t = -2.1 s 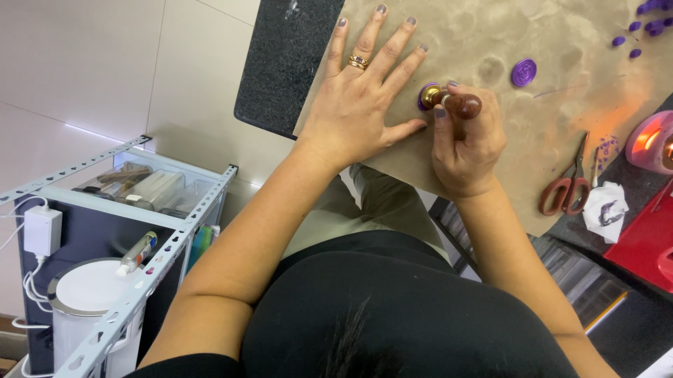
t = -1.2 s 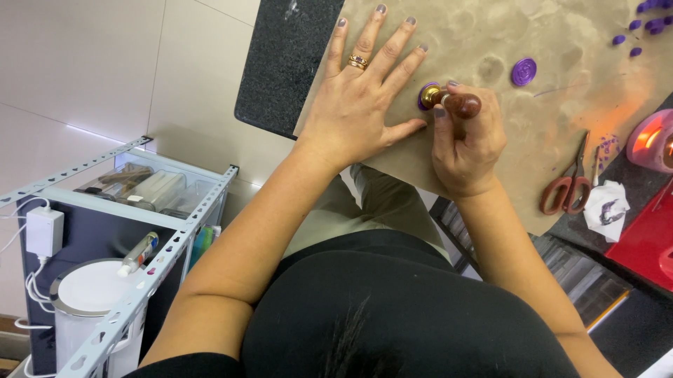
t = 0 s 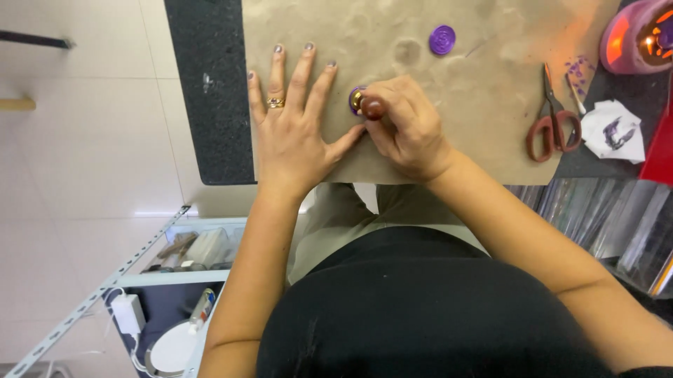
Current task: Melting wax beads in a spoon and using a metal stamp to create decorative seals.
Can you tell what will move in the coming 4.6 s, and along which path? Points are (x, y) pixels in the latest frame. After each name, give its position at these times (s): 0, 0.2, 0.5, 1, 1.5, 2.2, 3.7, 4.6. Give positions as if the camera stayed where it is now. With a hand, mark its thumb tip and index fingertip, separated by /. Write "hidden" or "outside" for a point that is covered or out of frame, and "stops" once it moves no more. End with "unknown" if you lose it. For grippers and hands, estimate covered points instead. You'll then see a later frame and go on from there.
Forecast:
left hand: (364, 123)/(334, 64) (364, 123)/(334, 67) (365, 123)/(333, 66) (364, 125)/(334, 65) (361, 126)/(332, 66) (362, 125)/(332, 65) (372, 134)/(340, 70) (462, 170)/(451, 156)
right hand: (369, 113)/(365, 94) (368, 116)/(364, 93) (367, 115)/(365, 92) (368, 115)/(366, 96) (366, 114)/(364, 96) (365, 115)/(362, 96) (369, 145)/(425, 65) (510, 124)/(533, 101)

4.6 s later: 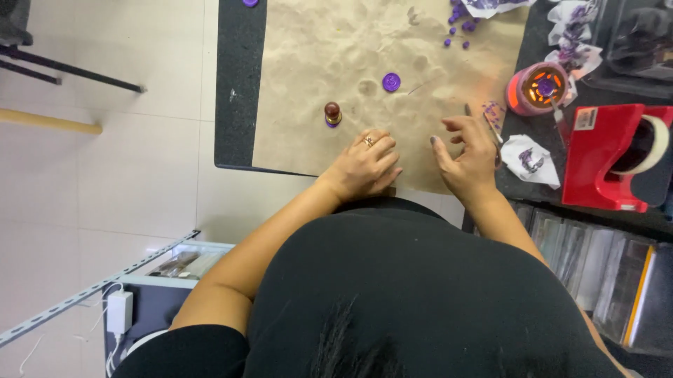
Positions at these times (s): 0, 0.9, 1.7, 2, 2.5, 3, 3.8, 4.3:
round purple wax seal: (391, 82) hidden hidden hidden (387, 69) (411, 100) outside outside
left hand: (401, 169)/(394, 159) (403, 142)/(398, 121) (404, 143)/(401, 118) (405, 143)/(399, 120) (404, 143)/(396, 127) (405, 107)/(407, 99) outside (257, 20)/outside
right hand: (432, 136)/(444, 119) (399, 85)/(402, 94) (400, 82)/(397, 91) (398, 85)/(385, 83) (400, 73)/(389, 71) (415, 105)/(409, 107) (450, 159)/(446, 148) (448, 161)/(444, 149)

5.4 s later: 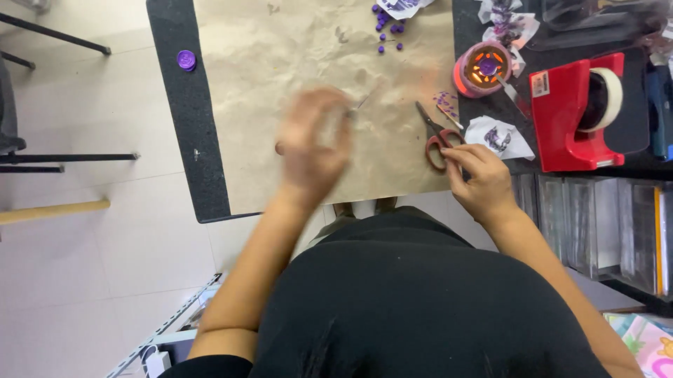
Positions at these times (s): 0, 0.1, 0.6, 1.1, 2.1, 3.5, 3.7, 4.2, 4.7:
metal wax melting spoon: (506, 87) (506, 87) (506, 87) (506, 87) (506, 87) (483, 89) stops
thin cotton swab stirring stick: (450, 118) (450, 118) (450, 118) (451, 116) (514, 89) (507, 68) (501, 65) (510, 64) (509, 61)
left hand: (345, 114)/(351, 102) (398, 128)/(404, 123) (407, 97)/(411, 87) (415, 123)/(426, 100) (467, 137)/(470, 121) (481, 114)/(480, 127) (477, 113)/(480, 122) stops
right hand: (447, 157)/(441, 155) (443, 155)/(442, 150) (476, 145)/(473, 141) (466, 127)/(467, 126) (527, 96)/(524, 98) (515, 70)/(507, 63) (505, 65)/(503, 60) (521, 64)/(520, 65) (520, 58)/(518, 56)

